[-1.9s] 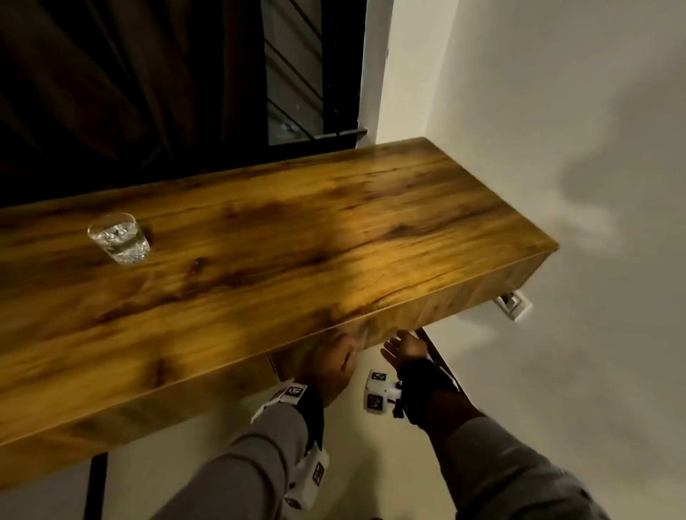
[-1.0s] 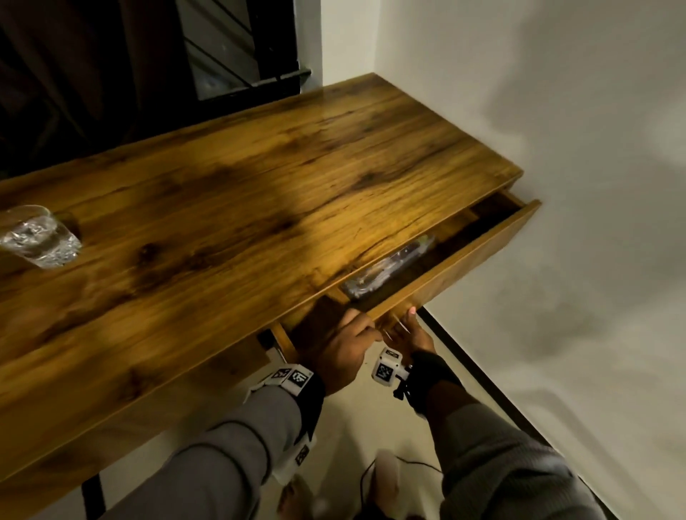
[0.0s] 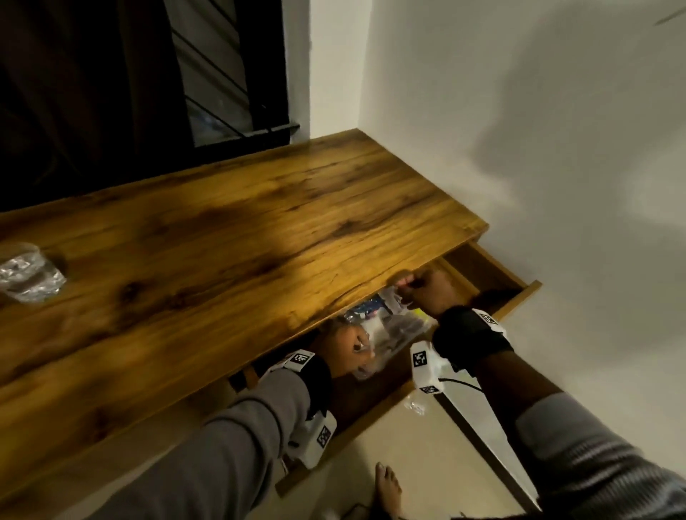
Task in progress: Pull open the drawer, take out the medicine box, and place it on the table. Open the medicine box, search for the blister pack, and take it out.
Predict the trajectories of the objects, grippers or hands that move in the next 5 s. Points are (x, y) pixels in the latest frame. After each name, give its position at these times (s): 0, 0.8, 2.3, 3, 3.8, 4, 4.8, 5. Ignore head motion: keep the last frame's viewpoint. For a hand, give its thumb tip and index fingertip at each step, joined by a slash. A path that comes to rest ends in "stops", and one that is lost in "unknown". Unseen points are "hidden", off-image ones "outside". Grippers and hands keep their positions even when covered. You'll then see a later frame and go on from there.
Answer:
wooden drawer: (397, 348) (397, 348) (397, 348) (397, 348) (389, 337) (387, 336) (382, 311) (382, 307)
clear plastic medicine box: (384, 325) (388, 323) (349, 222) (319, 224) stops
left hand: (374, 352)/(364, 350) (354, 345)/(343, 346) (311, 259)/(306, 229) (281, 246)/(259, 222) (396, 427)/(389, 413) (389, 425)/(393, 411) (343, 336)/(337, 329) (330, 321)/(322, 317)
right hand: (401, 288)/(401, 289) (415, 300)/(411, 297) (406, 220)/(399, 227) (371, 225)/(367, 227) (462, 349)/(484, 347) (459, 345)/(471, 349) (412, 301)/(414, 299) (401, 301)/(403, 289)

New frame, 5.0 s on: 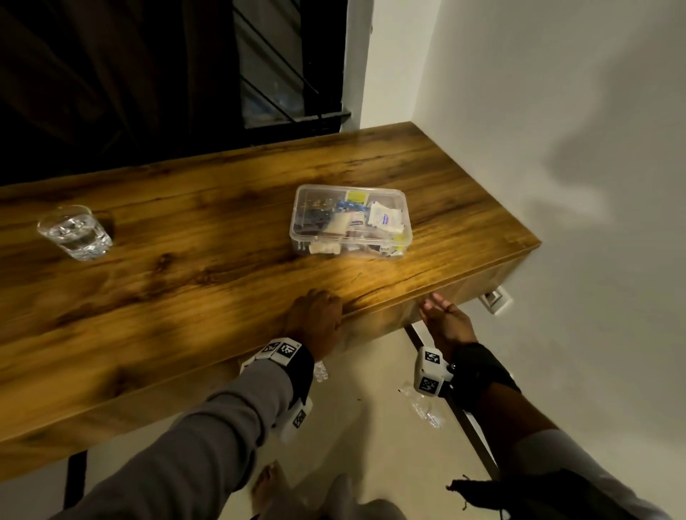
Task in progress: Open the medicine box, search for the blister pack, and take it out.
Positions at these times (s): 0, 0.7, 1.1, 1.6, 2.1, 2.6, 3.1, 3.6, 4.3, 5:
wooden drawer: (402, 314) (386, 315) hidden hidden hidden hidden hidden hidden hidden hidden
clear plastic medicine box: (350, 221) (350, 219) (354, 207) (355, 199) (355, 198) (354, 193) (354, 193) (353, 192) (351, 191) (359, 204)
left hand: (344, 321)/(336, 315) (306, 256)/(296, 235) (311, 225)/(309, 211) (313, 214)/(323, 193) (318, 214)/(324, 190) (310, 209)/(317, 183) (305, 213)/(311, 192) (304, 208)/(312, 195) (314, 197)/(314, 187) (316, 176)/(315, 163)
right hand: (424, 312)/(428, 299) (373, 251)/(380, 231) (367, 240)/(379, 218) (366, 232)/(378, 215) (366, 230)/(377, 211) (330, 217)/(331, 203) (312, 206)/(308, 192) (310, 208)/(305, 204) (356, 160)/(356, 156) (385, 125)/(380, 108)

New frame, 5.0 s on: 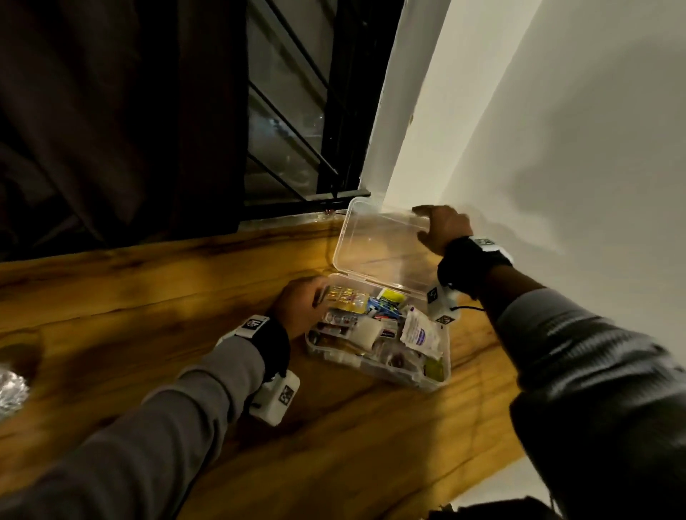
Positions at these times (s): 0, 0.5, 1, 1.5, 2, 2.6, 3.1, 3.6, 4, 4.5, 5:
gold-backed blister pack, mostly empty: (347, 298) (347, 298) (347, 298) (346, 306) (346, 305) (373, 292) (389, 303) (402, 317) (397, 323) (384, 337) (390, 336)
blister pack of orange pills: (341, 318) (341, 318) (341, 318) (341, 318) (341, 318) (341, 318) (341, 321) (341, 324) (339, 323) (340, 304) (350, 301)
left hand: (333, 300)/(332, 278) (328, 305)/(334, 284) (322, 324)/(331, 312) (325, 324)/(329, 305) (334, 314)/(335, 314) (353, 297)/(347, 301) (353, 304)/(358, 304) (334, 326)/(339, 312) (333, 334)/(337, 315) (329, 301)/(323, 312) (341, 284)/(341, 294)
right hand: (421, 235)/(415, 211) (410, 274)/(403, 266) (393, 338)/(390, 333) (358, 331)/(353, 303) (365, 318)/(351, 311) (392, 288)/(390, 281) (408, 300)/(405, 295) (415, 343)/(411, 336) (416, 344)/(404, 338) (368, 350)/(359, 337) (364, 318)/(378, 307)

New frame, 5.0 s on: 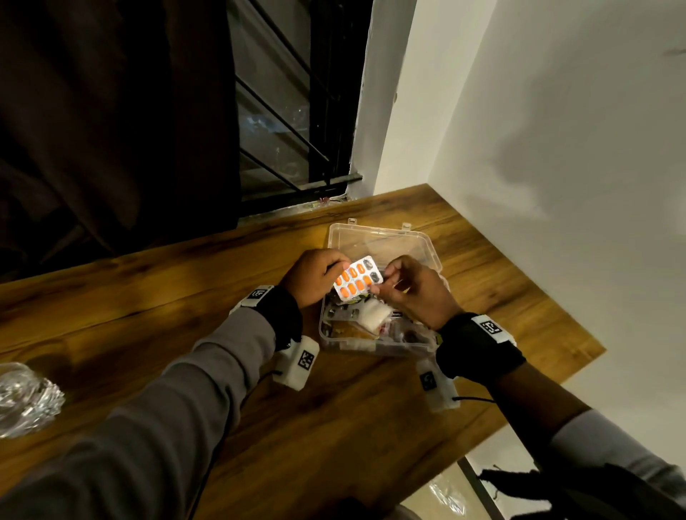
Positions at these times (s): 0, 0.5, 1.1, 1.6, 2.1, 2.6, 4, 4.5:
blister pack of orange pills: (357, 278) (415, 281) hidden hidden hidden hidden hidden hidden
silver blister pack of white pills: hidden hidden hidden (375, 289) (385, 252) (410, 291) (413, 281) (413, 281)
white gauze pad: (373, 315) (373, 315) (373, 315) (373, 315) (373, 315) (374, 312) (415, 304) (418, 308)
blister pack of yellow capsules: hidden (347, 323) (347, 323) (347, 323) (347, 323) hidden (353, 274) (373, 320)
left hand: (346, 263)/(347, 273) (362, 309)/(359, 296) (361, 296)/(359, 292) (354, 273)/(354, 273) (342, 299)/(344, 284) (368, 331)/(365, 309) (344, 262)/(349, 256) (368, 330)/(375, 325)
right hand: (372, 292)/(384, 280) (424, 283)/(426, 282) (399, 309)/(400, 304) (372, 303)/(372, 285) (402, 267)/(399, 263) (413, 312)/(414, 301) (424, 311)/(430, 310) (421, 294)/(431, 288)

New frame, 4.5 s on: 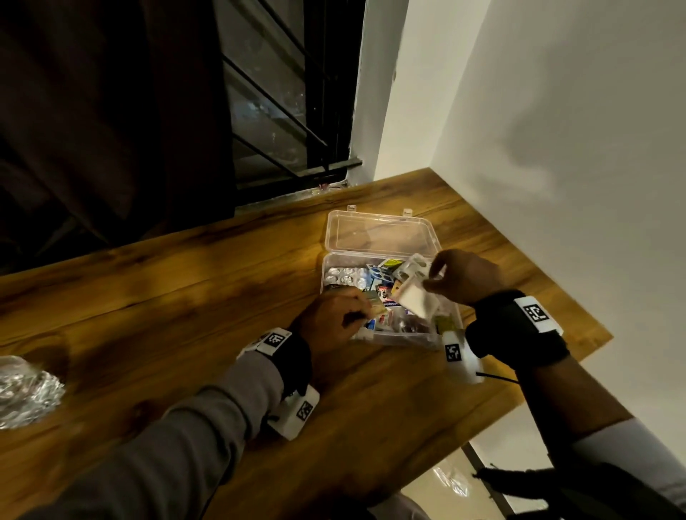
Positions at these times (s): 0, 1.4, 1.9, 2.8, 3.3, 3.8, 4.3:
blister pack of yellow capsules: (370, 310) (364, 310) (355, 308) (352, 276) (397, 251) (354, 292) (352, 291)
silver foil pill strip: hidden (411, 251) (414, 261) (372, 309) stops
left hand: (366, 320)/(372, 314) (362, 322)/(354, 296) (360, 310)/(355, 290) (346, 279)/(347, 276) (334, 278)/(346, 265) (349, 269)/(348, 246) (355, 321)/(355, 282)
right hand: (421, 282)/(431, 276) (416, 258)/(409, 251) (415, 269)/(410, 259) (366, 290)/(367, 276) (407, 245)/(405, 246) (376, 269)/(373, 262) (383, 311)/(385, 282)

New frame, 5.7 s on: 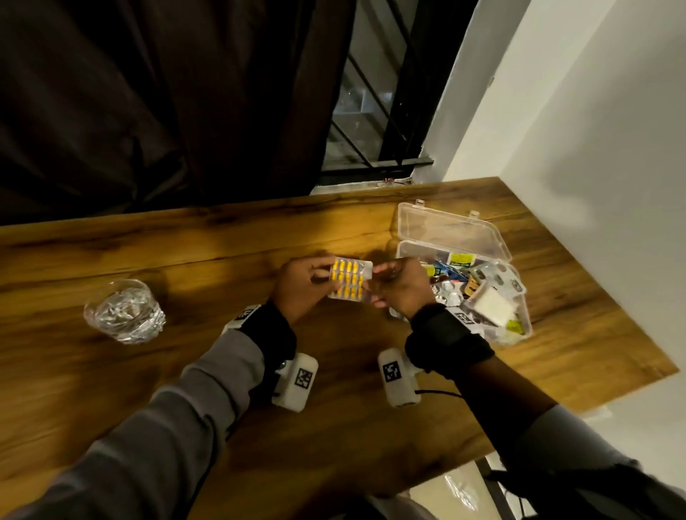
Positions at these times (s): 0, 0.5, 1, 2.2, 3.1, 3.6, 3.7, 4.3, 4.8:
gold-backed blister pack, mostly empty: hidden hidden hidden (491, 298) (475, 259) (435, 277) (430, 278) hidden hidden
silver blister pack of white pills: (502, 279) (502, 279) (487, 275) hidden hidden hidden hidden hidden hidden
white gauze pad: (491, 306) (491, 306) (489, 297) (458, 287) hidden hidden hidden hidden hidden
blister pack of yellow capsules: (350, 279) (349, 297) hidden hidden hidden hidden hidden (347, 284) (347, 284)
left hand: (339, 283)/(335, 257) (343, 296)/(344, 273) (419, 284)/(421, 273) (444, 295)/(439, 268) (433, 268)/(446, 236) (412, 280)/(420, 276) (403, 278)/(421, 270) (457, 292)/(458, 288) (457, 300)/(439, 297)
right hand: (370, 287)/(373, 277) (373, 296)/(368, 292) (481, 308)/(493, 280) (457, 271)/(450, 258) (500, 259)/(490, 253) (472, 277)/(460, 267) (502, 275)/(487, 269) (493, 308)/(487, 293) (497, 298)/(499, 294)

